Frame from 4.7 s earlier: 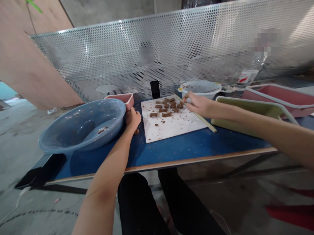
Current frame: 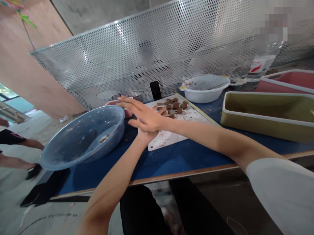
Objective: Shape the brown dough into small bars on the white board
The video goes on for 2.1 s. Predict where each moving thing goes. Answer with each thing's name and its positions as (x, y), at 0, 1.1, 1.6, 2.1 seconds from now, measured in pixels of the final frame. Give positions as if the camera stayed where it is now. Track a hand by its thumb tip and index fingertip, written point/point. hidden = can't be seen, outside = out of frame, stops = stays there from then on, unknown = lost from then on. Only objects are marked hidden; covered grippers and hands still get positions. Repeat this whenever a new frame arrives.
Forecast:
right hand: (127, 126)/(114, 104) (124, 129)/(120, 102) (114, 132)/(109, 100) (121, 136)/(116, 109)

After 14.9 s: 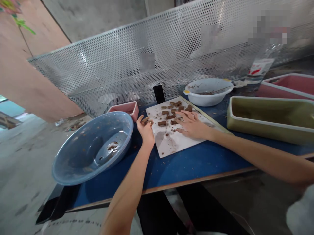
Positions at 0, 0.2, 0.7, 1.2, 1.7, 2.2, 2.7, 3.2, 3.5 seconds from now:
right hand: (177, 130)/(174, 122) (176, 131)/(173, 123) (176, 131)/(174, 125) (176, 131)/(174, 125) (176, 130)/(176, 127) (178, 127)/(178, 126) (182, 124)/(179, 120) (182, 124)/(178, 117) (183, 124)/(180, 119)

